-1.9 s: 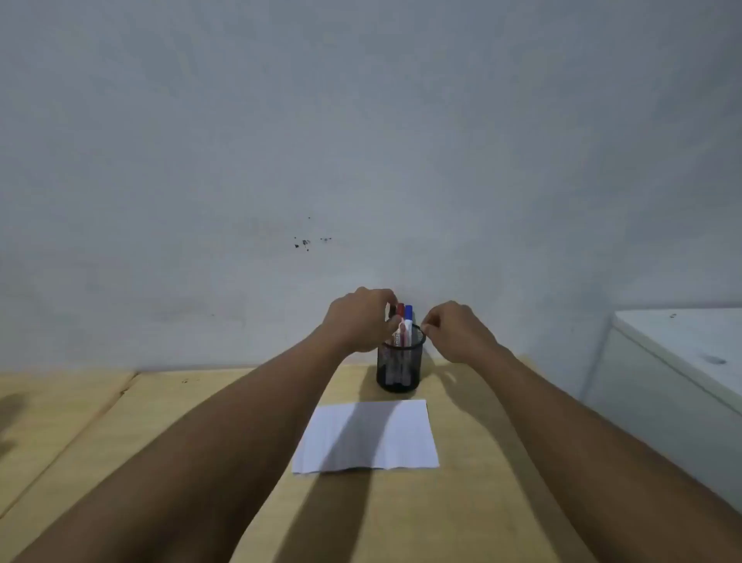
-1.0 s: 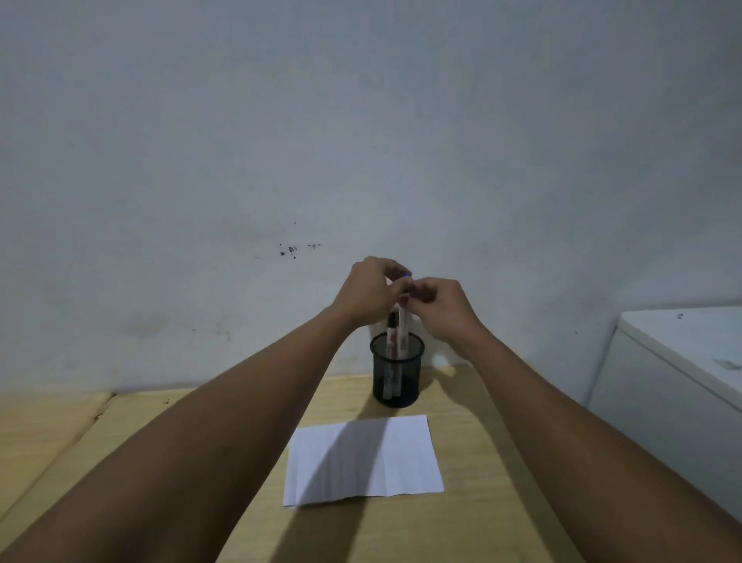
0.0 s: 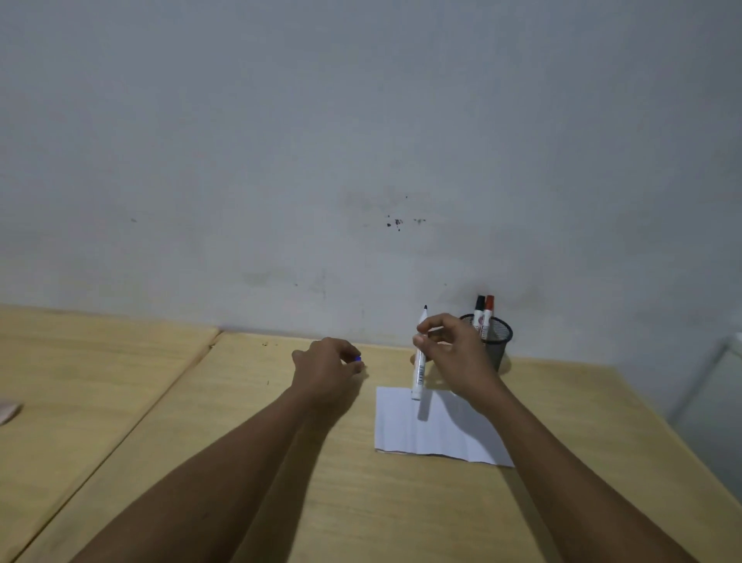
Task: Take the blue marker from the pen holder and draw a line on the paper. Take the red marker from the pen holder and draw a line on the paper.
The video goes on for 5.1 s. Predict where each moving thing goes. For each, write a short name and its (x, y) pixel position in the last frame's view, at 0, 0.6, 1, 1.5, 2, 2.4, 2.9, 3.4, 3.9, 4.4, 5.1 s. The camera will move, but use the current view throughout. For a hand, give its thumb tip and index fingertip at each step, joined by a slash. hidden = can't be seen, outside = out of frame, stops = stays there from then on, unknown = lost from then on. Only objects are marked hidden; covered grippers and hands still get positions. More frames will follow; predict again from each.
blue marker: (420, 355) (421, 337) (417, 361) (415, 360) (416, 360) (447, 324) (507, 304) (533, 260) (515, 299) (502, 313) (485, 330)
blue marker cap: (357, 359) (356, 368) (356, 368) (356, 368) (356, 368) (356, 368) (436, 318) (496, 268) (530, 265) hidden hidden
red marker: (486, 324) (486, 324) (486, 324) (486, 324) (486, 324) (486, 324) (486, 324) (486, 324) (486, 324) (490, 328) (484, 253)
red marker cap: (489, 302) (489, 302) (489, 302) (489, 302) (489, 302) (489, 302) (489, 302) (489, 302) (489, 302) (472, 281) (440, 243)
left hand: (361, 358)/(360, 359) (386, 413)/(378, 387) (383, 426)/(380, 404) (382, 424)/(382, 406) (383, 426)/(380, 407) (372, 367)/(354, 343) (429, 320)/(432, 312) (499, 270)/(498, 260) (491, 290)/(499, 278) (492, 296)/(493, 294) (436, 228)/(442, 233)
right hand: (418, 337)/(420, 333) (399, 340)/(399, 350) (391, 363)/(391, 376) (386, 368)/(386, 380) (389, 366)/(389, 381) (421, 322)/(414, 336) (477, 293)/(460, 313) (539, 268)/(551, 276) (515, 285)/(533, 253) (506, 307)/(498, 299) (500, 257)/(495, 256)

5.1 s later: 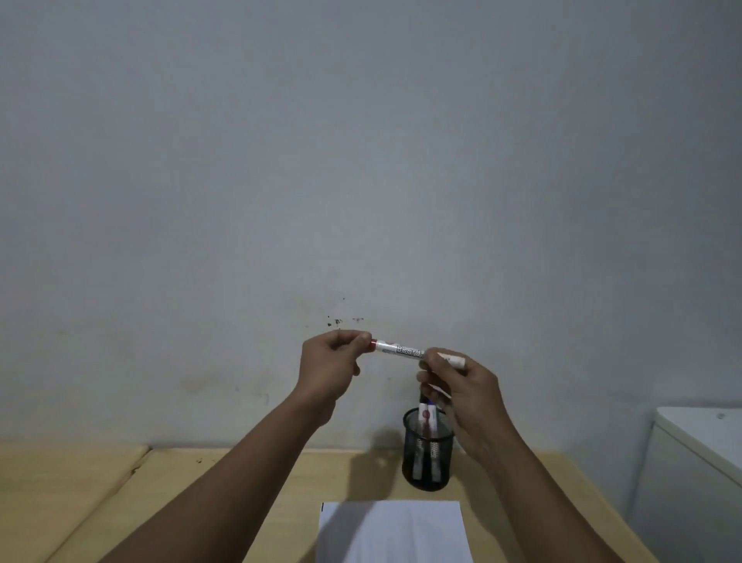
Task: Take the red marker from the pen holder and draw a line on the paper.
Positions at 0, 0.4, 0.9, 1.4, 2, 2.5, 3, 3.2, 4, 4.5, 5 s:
red marker: (412, 353) (406, 381) (393, 430) (393, 448) (362, 470) (361, 468) (358, 468) (358, 468) (397, 425) (445, 397) (487, 363)
red marker cap: (371, 345) (353, 372) hidden hidden (290, 479) (290, 479) (290, 479) (290, 479) (290, 479) (379, 409) (427, 382)
left hand: (365, 332)/(371, 336) (349, 363)/(353, 370) (312, 428)/(311, 429) (306, 475)/(295, 452) (323, 537)/(319, 520) (323, 535)/(324, 517) (322, 536)/(324, 520) (322, 538)/(323, 523) (313, 474)/(300, 455) (373, 411)/(378, 402) (427, 388)/(431, 375)
right hand: (426, 356)/(423, 355) (374, 373)/(372, 369) (360, 432)/(363, 418) (358, 460)/(364, 446) (328, 481)/(330, 491) (326, 480)/(329, 500) (324, 483)/(327, 501) (323, 486)/(327, 502) (366, 426)/(363, 439) (406, 391)/(401, 407) (442, 359)/(433, 382)

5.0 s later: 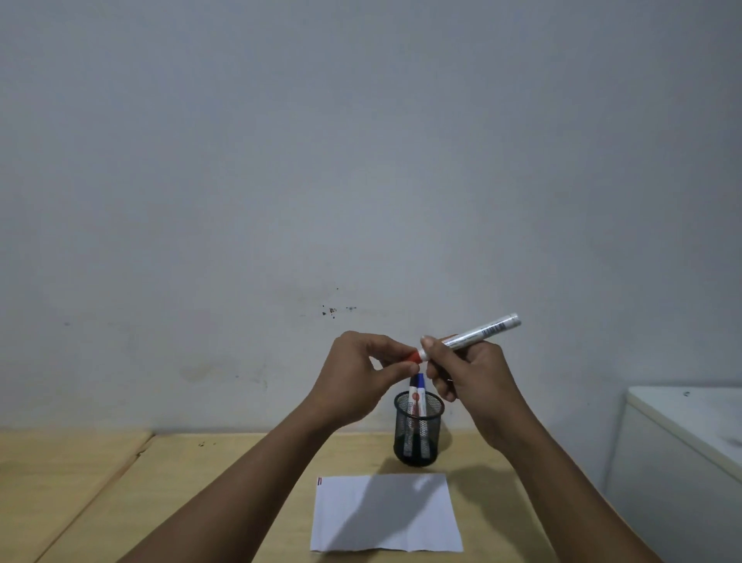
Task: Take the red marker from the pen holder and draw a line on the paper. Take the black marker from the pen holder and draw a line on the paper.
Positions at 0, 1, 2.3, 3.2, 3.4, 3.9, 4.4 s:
red marker: (466, 338) (437, 379) (425, 398) stops
red marker cap: (414, 356) (440, 352) hidden hidden hidden (427, 376) (427, 376)
black marker: (413, 412) (413, 412) (396, 317) (357, 359) (366, 382) (380, 411) (373, 431)
black marker cap: (414, 380) (414, 380) hidden (299, 354) (293, 417) (291, 461) hidden
left hand: (414, 363)/(418, 352) (416, 376)/(408, 363) (351, 305)/(350, 306) (298, 341)/(297, 343) (299, 405)/(294, 405) (293, 457)/(296, 442) (317, 487)/(308, 466)
right hand: (427, 336)/(419, 358) (433, 368)/(435, 340) (391, 310)/(394, 305) (345, 361)/(347, 349) (353, 386)/(358, 378) (367, 411)/(369, 406) (350, 430)/(352, 441)

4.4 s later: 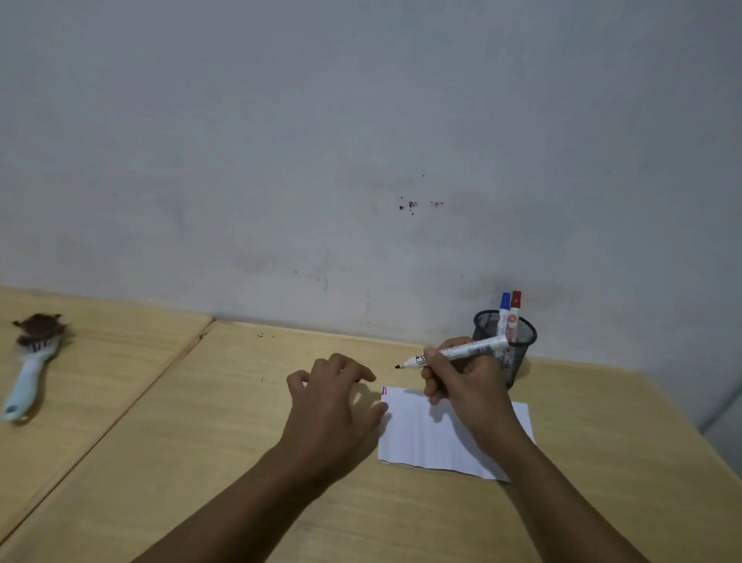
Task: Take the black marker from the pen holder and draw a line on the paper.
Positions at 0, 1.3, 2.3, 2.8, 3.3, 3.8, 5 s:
black marker: (453, 353) (424, 359) (423, 359) (424, 361) (465, 334) (525, 319) (567, 247)
black marker cap: hidden (355, 372) (355, 372) (355, 372) (355, 372) (419, 330) (508, 265)
left hand: (386, 402)/(376, 380) (389, 426)/(386, 405) (389, 426)/(387, 404) (388, 427)/(386, 406) (377, 385)/(353, 346) (414, 332)/(422, 326) (519, 277)/(521, 254)
right hand: (428, 348)/(428, 360) (394, 368)/(399, 385) (393, 368)/(396, 385) (394, 371)/(396, 386) (431, 334)/(425, 347) (476, 312)/(465, 328) (521, 287)/(531, 250)

